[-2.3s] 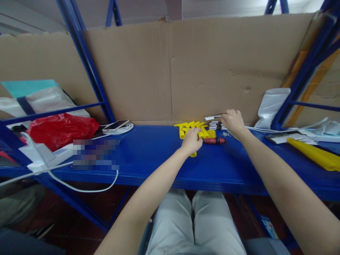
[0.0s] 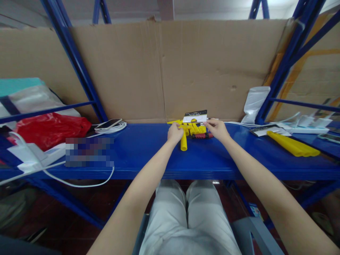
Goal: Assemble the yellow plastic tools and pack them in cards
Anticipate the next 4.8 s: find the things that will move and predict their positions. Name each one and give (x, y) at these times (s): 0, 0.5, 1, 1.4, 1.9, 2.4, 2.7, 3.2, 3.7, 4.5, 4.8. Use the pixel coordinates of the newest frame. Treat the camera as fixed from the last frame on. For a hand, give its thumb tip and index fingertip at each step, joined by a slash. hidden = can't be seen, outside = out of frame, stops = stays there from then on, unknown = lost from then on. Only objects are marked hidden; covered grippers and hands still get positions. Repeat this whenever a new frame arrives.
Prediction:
yellow plastic scraper: (184, 140) (183, 141) (175, 130) (171, 129) (174, 126) (194, 134) (196, 140) (201, 141) (203, 139) (205, 141) (206, 143)
black and white packaging card: (195, 117) (195, 117) (199, 117) (194, 122) (188, 123) (187, 124) (189, 124) (191, 119) (191, 123) (190, 129) (189, 131)
left hand: (182, 130)/(181, 126) (187, 133)/(185, 131) (172, 121)/(174, 122) (165, 123)/(168, 123) (174, 122)/(177, 121) (187, 122)/(188, 121) (192, 123)/(193, 123) (182, 115)/(188, 120) (187, 124)/(184, 122) (186, 129)/(183, 121) (185, 129)/(184, 122)
right hand: (202, 122)/(200, 125) (201, 122)/(200, 125) (205, 119)/(205, 121) (203, 123)/(202, 123) (200, 127)/(198, 126) (198, 127)/(196, 127) (199, 126)/(197, 127) (201, 123)/(200, 123) (200, 123)/(200, 124) (196, 130)/(197, 126) (193, 137)/(194, 131)

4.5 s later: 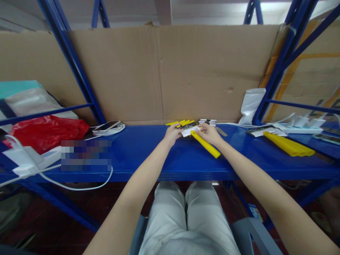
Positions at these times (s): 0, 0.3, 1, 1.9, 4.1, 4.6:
yellow plastic scraper: (203, 142) (204, 144) (204, 144) (199, 134) (280, 143) (279, 144)
black and white packaging card: (189, 130) (187, 132) (186, 132) (186, 131) (259, 131) (258, 130)
left hand: (184, 130)/(181, 122) (184, 130)/(183, 123) (184, 131)/(185, 123) (183, 128)/(184, 125) (184, 130)/(184, 127) (184, 130)/(185, 128)
right hand: (194, 131)/(195, 128) (191, 138)/(192, 132) (191, 138)/(187, 135) (194, 137)/(185, 134) (268, 133)/(263, 131) (265, 130)/(267, 130)

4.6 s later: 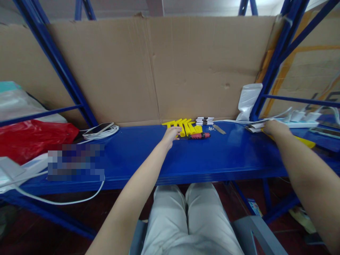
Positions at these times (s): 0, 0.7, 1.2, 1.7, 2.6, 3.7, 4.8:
yellow plastic scraper: (169, 126) (169, 126) (169, 126) (173, 126) (182, 125) (183, 134) (182, 136)
left hand: (182, 130)/(182, 128) (180, 131)/(182, 131) (170, 135)/(168, 130) unknown
right hand: (263, 126)/(265, 126) (251, 120)/(252, 120) (217, 113)/(214, 113) (211, 123)/(207, 121) (209, 122)/(207, 115) (193, 132)/(189, 127) unknown

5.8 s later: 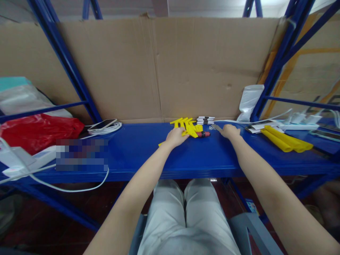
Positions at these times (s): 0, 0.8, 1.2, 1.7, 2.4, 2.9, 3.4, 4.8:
metal scraper blade: (218, 128) (218, 128) (218, 128) (218, 127) (191, 128) (191, 129) (210, 128) (200, 133)
left hand: (188, 135)/(185, 132) (188, 135)/(186, 133) (188, 135)/(186, 133) (188, 135)/(186, 134) (187, 136)/(186, 131) (188, 136)/(186, 130) (188, 136)/(185, 133) (193, 136)/(193, 134)
right hand: (219, 130)/(223, 128) (219, 130)/(222, 128) (217, 129)/(223, 127) (219, 129)/(219, 129) (196, 131)/(200, 131) (196, 132)/(199, 133) (209, 119)/(211, 121) (194, 128)/(199, 130)

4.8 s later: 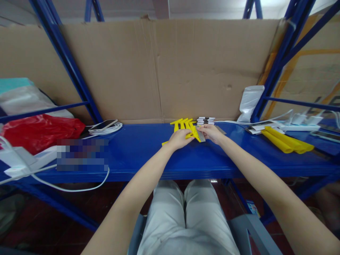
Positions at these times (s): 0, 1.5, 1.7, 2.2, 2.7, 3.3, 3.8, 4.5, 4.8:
metal scraper blade: (200, 134) (201, 134) (197, 129) (195, 130) (194, 130) stops
small yellow clamp plate: hidden hidden hidden hidden hidden hidden (200, 129) (205, 130) (207, 128)
right hand: (194, 128)/(199, 130) (195, 126)/(200, 130) (195, 129)/(198, 130) (194, 134)/(198, 134) (203, 127)/(202, 129) (201, 131)/(197, 134) (202, 133)/(199, 133) (209, 133)/(207, 128) (211, 130)/(210, 131)

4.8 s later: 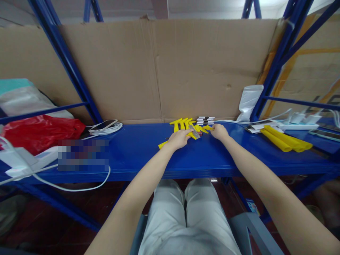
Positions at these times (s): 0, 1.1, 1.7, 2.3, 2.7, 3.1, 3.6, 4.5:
small yellow clamp plate: (207, 127) (200, 131) (197, 135) (197, 134) (196, 133) (196, 134) (195, 134) (195, 137)
right hand: (211, 130)/(210, 130) (199, 126)/(199, 128) (192, 129)/(197, 132) (196, 128)/(199, 129) (194, 131)/(195, 132) (193, 131)/(194, 132) (202, 130)/(201, 132) (215, 132)/(210, 128)

